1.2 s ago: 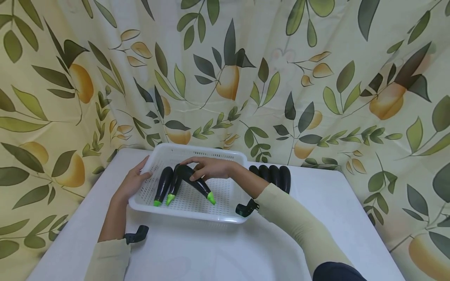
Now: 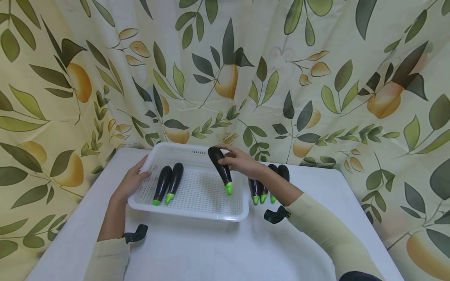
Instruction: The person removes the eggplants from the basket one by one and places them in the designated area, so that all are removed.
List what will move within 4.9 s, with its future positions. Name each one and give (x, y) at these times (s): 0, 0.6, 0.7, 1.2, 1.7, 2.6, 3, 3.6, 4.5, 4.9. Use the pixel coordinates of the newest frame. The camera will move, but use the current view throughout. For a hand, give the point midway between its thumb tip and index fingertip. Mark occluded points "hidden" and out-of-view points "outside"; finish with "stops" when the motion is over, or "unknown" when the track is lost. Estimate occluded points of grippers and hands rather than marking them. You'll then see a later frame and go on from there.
dark purple eggplant with green stem: (221, 168) (238, 165) (240, 166) (250, 170) (261, 174) (282, 177) (290, 177) (298, 181) (294, 183) (294, 182)
right hand: (226, 153) (244, 150) (246, 151) (258, 155) (270, 160) (292, 165) (301, 164) (309, 170) (305, 173) (305, 173)

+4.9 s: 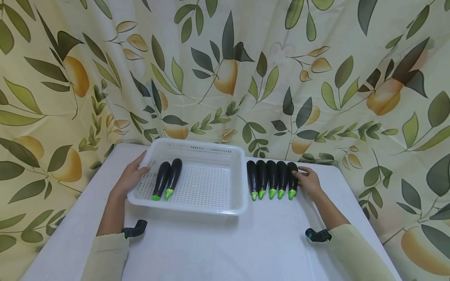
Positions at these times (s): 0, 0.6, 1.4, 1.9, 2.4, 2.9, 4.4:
right hand: (304, 170) (305, 165) (296, 156) (282, 153) (266, 150) (248, 149) (211, 146)

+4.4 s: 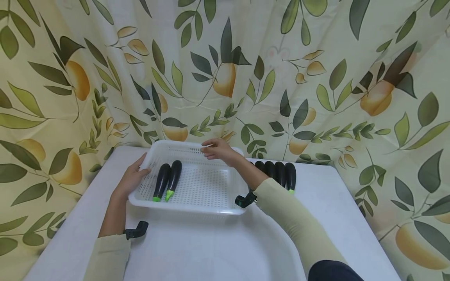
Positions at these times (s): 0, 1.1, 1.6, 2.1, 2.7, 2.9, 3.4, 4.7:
dark purple eggplant with green stem: (174, 179) (174, 179) (174, 179) (174, 179) (178, 183) (180, 182) (185, 181) (193, 171)
right hand: (210, 147) (195, 160) (190, 169) (190, 171) (192, 171) (193, 169) (192, 167) (199, 158)

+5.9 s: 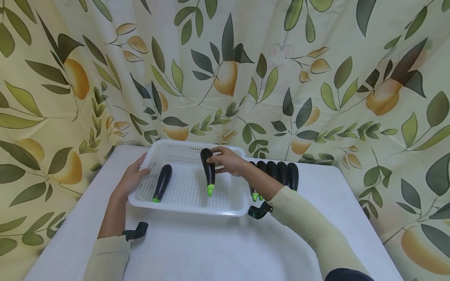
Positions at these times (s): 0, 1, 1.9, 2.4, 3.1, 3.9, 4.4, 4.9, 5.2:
dark purple eggplant with green stem: (209, 169) (231, 169) (255, 171) (272, 173) (295, 175) (307, 182) (304, 181) stops
right hand: (216, 156) (239, 155) (265, 157) (282, 160) (306, 163) (317, 172) (314, 172) stops

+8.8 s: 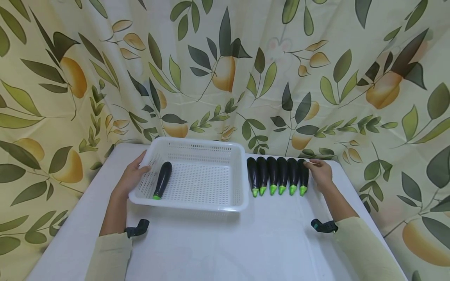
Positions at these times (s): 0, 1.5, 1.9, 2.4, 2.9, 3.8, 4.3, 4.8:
right hand: (315, 161) (264, 154) (249, 152) (233, 150) (219, 149) (199, 155) (192, 156) (185, 162)

